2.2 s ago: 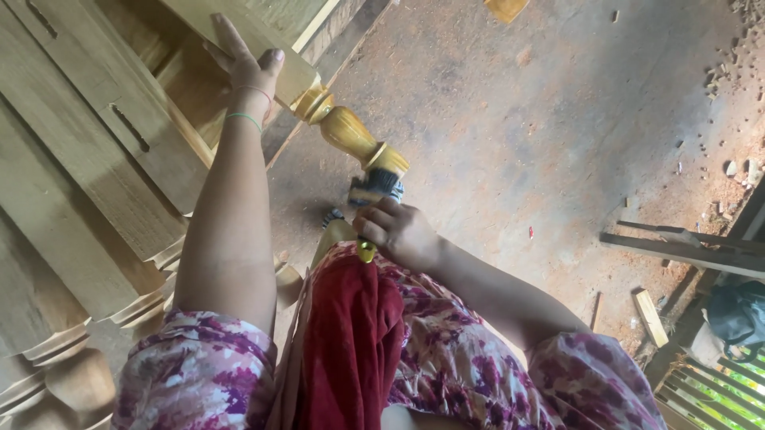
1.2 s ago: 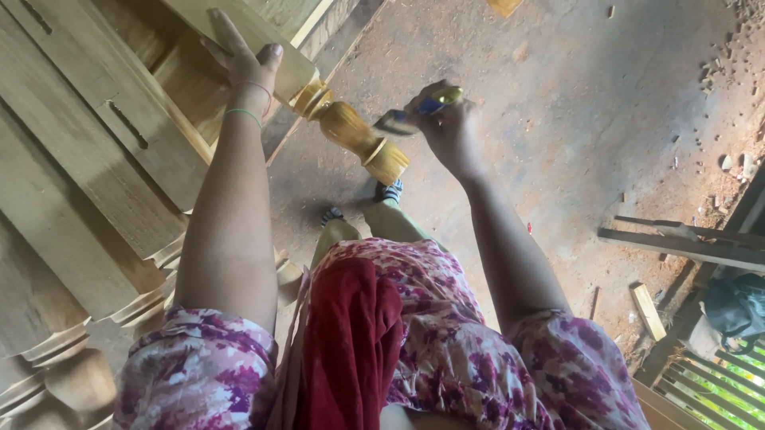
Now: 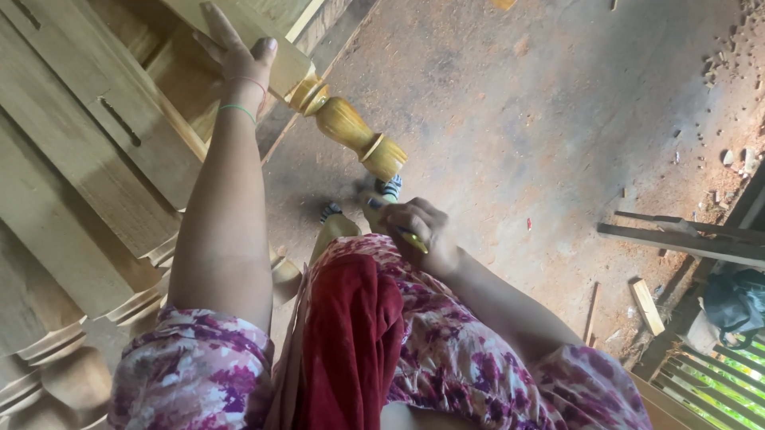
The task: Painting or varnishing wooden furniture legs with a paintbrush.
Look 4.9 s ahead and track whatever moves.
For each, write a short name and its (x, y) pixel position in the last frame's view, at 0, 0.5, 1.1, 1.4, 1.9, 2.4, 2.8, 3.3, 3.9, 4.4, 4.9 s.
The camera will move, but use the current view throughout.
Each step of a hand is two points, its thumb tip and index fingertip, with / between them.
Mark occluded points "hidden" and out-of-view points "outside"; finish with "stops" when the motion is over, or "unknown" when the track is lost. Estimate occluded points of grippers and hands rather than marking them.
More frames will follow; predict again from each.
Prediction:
blue-handled paintbrush: (385, 213) (398, 204) (396, 115) (342, 129) (351, 70) (364, 92) (337, 103) (364, 78) (329, 122) (363, 105) (316, 160)
turned wooden furniture leg: (261, 50) (254, 50) (235, 43) (220, 37) (180, 4) outside outside outside outside outside (209, 11)
left hand: (265, 49)/(207, 5) (265, 50)/(205, 4) (268, 51)/(202, 12) (268, 54)/(206, 14) (263, 50)/(208, 12) (266, 37)/outside (269, 33)/outside (266, 37)/outside (264, 39)/outside (261, 42)/outside (261, 44)/outside
right hand: (384, 223)/(389, 220) (400, 209)/(409, 215) (395, 116)/(404, 103) (346, 119)/(343, 122) (356, 78)/(366, 61) (352, 99)/(364, 91) (335, 114)/(348, 101) (357, 75)/(372, 68) (320, 138)/(323, 126) (371, 100)/(380, 89) (313, 189)/(306, 177)

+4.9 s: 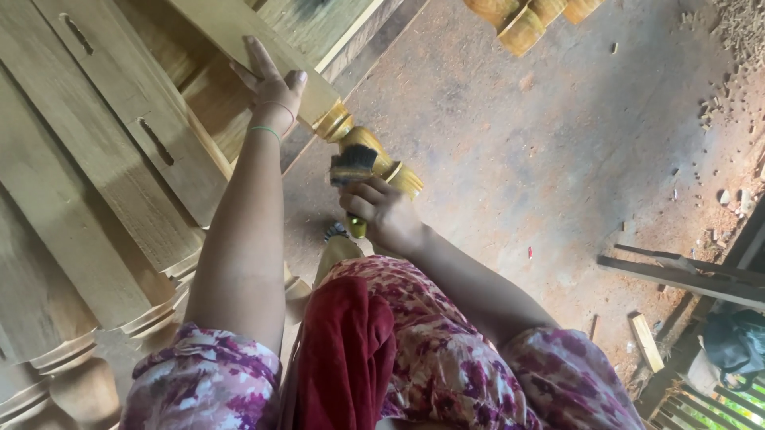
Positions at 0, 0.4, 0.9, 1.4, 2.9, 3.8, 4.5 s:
blue-handled paintbrush: (353, 185) (424, 126) (455, 125) (449, 98) (447, 144) (547, 283) (547, 276)
turned wooden furniture leg: (253, 45) (290, 45) (332, 28) (402, 2) outside outside outside
left hand: (297, 75)/(249, 35) (292, 74)/(245, 32) (289, 70)/(242, 27) (293, 68)/(245, 22) (285, 67)/(242, 18) (250, 47)/(166, 34) outside
right hand: (348, 212)/(344, 200) (421, 128)/(435, 115) (460, 120)/(473, 113) (455, 90)/(472, 83) (457, 130)/(465, 127) (560, 276)/(569, 280) (561, 272)/(570, 281)

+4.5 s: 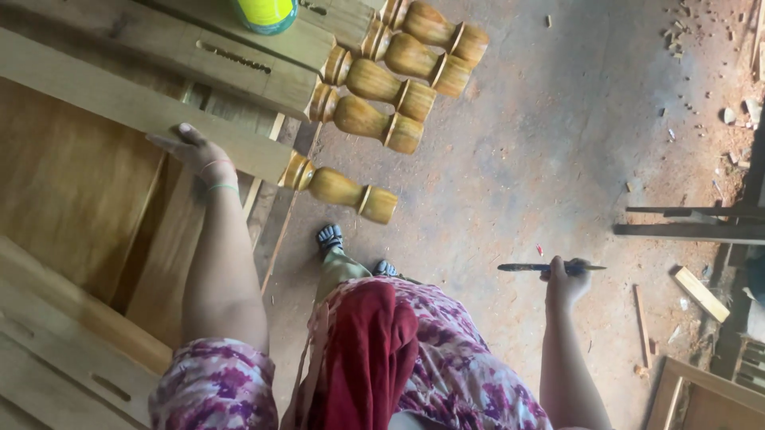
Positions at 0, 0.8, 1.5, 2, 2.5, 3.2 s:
blue-handled paintbrush: (547, 268) outside outside outside outside outside
turned wooden furniture leg: (149, 113) (27, 21) stops
turned wooden furniture leg: (66, 356) (66, 356) (66, 356) (81, 295) (65, 225) (146, 139)
left hand: (181, 121)/(152, 135) (178, 152)/(146, 150) (273, 374)/(223, 391) (306, 372)/(276, 374) (324, 287)/(292, 270) (368, 204)/(339, 197)
right hand: (558, 258)/(571, 263) outside outside outside outside outside

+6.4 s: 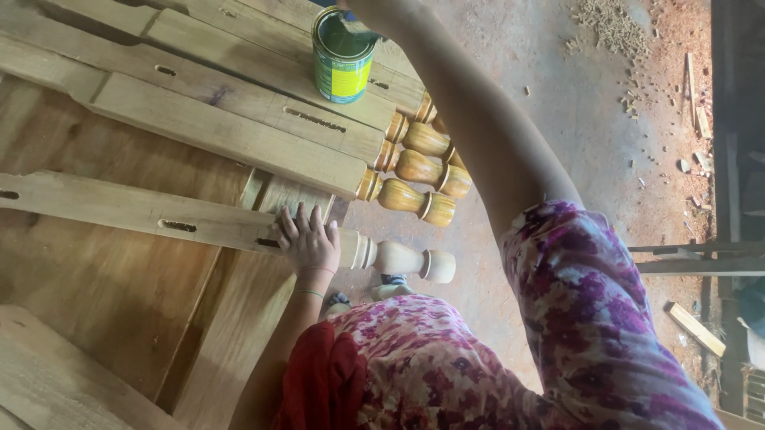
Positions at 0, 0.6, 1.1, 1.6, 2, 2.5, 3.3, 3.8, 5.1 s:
blue-handled paintbrush: (356, 23) (457, 102) (510, 143) (596, 325) (602, 336) (579, 302) (519, 284) (474, 273) (489, 242)
turned wooden furniture leg: (197, 222) (199, 224) (209, 235) (202, 246) (212, 234) (239, 232) (261, 235) (265, 242) (270, 241)
left hand: (334, 225)/(316, 208) (335, 225)/(320, 210) (330, 230)/(321, 228) (390, 297)/(393, 267) (386, 330)/(410, 286) (416, 290)/(427, 285) (331, 276)/(349, 230) (345, 255)/(354, 244) (345, 277)/(361, 231)

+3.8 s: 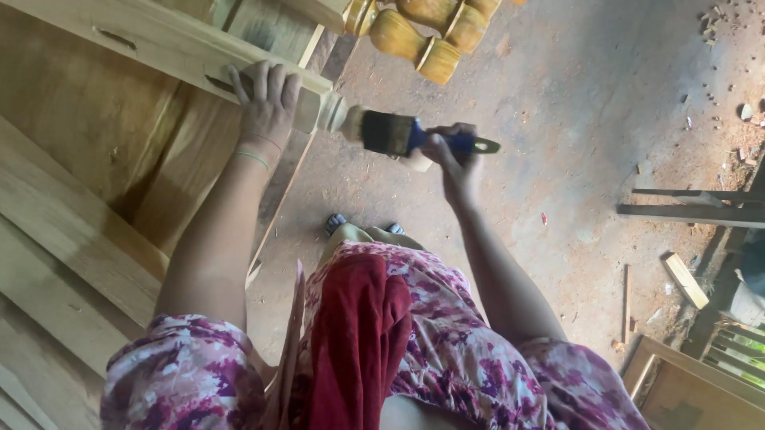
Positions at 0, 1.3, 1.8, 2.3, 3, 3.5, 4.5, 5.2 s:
blue-handled paintbrush: (422, 137) (450, 107) (447, 106) (356, 162) (397, 96) (363, 168) (374, 139) (385, 137)
turned wooden furniture leg: (179, 48) (189, 50) (179, 48) (199, 47) (188, 55) (162, 59) (161, 60) (170, 61)
left hand: (287, 98)/(295, 80) (285, 125)/(308, 69) (289, 107)/(297, 88) (278, 119)/(309, 84) (277, 130)/(311, 84) (285, 115)/(311, 74) (285, 111)/(310, 69) (295, 112)/(309, 73)
right hand: (436, 142)/(447, 133) (462, 90)/(473, 88) (459, 78)/(465, 79) (355, 178)/(361, 159) (412, 76)/(422, 85) (365, 181)/(377, 179) (372, 150)/(383, 152) (384, 136)/(396, 132)

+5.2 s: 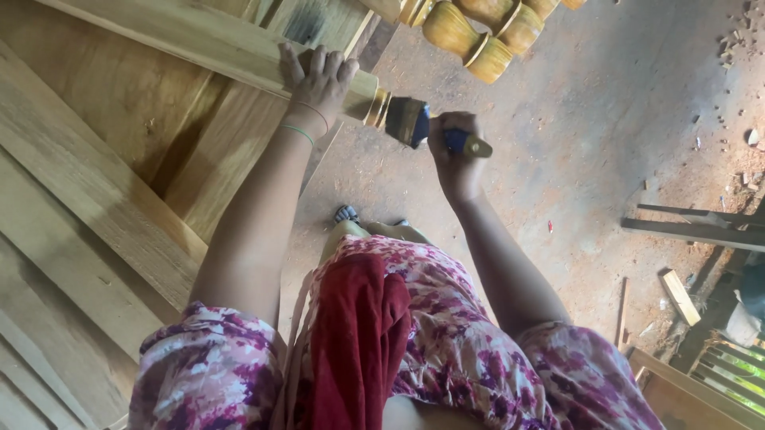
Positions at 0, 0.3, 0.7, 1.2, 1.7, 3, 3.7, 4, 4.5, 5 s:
blue-handled paintbrush: (430, 130) (433, 95) (418, 108) (425, 96) (406, 125) (393, 124) (385, 171) (398, 164) (400, 121) (418, 121)
turned wooden furniture leg: (215, 43) (217, 56) (218, 59) (219, 69) (220, 67) (197, 67) stops
left hand: (331, 102)/(349, 63) (323, 113)/(341, 83) (333, 117)/(338, 102) (324, 124)/(329, 119) (314, 126)/(326, 113) (292, 123)/(304, 106) (283, 129)/(305, 100) (280, 127)/(306, 96) (288, 125)/(303, 109) (283, 128)/(310, 97)
right hand: (428, 129)/(444, 126) (438, 83)/(452, 83) (416, 94)/(433, 87) (425, 81)/(443, 73) (394, 122)/(410, 109) (393, 113)/(397, 123) (375, 164)/(398, 150) (391, 155)/(412, 145) (396, 110)/(406, 115) (420, 114)/(435, 106)

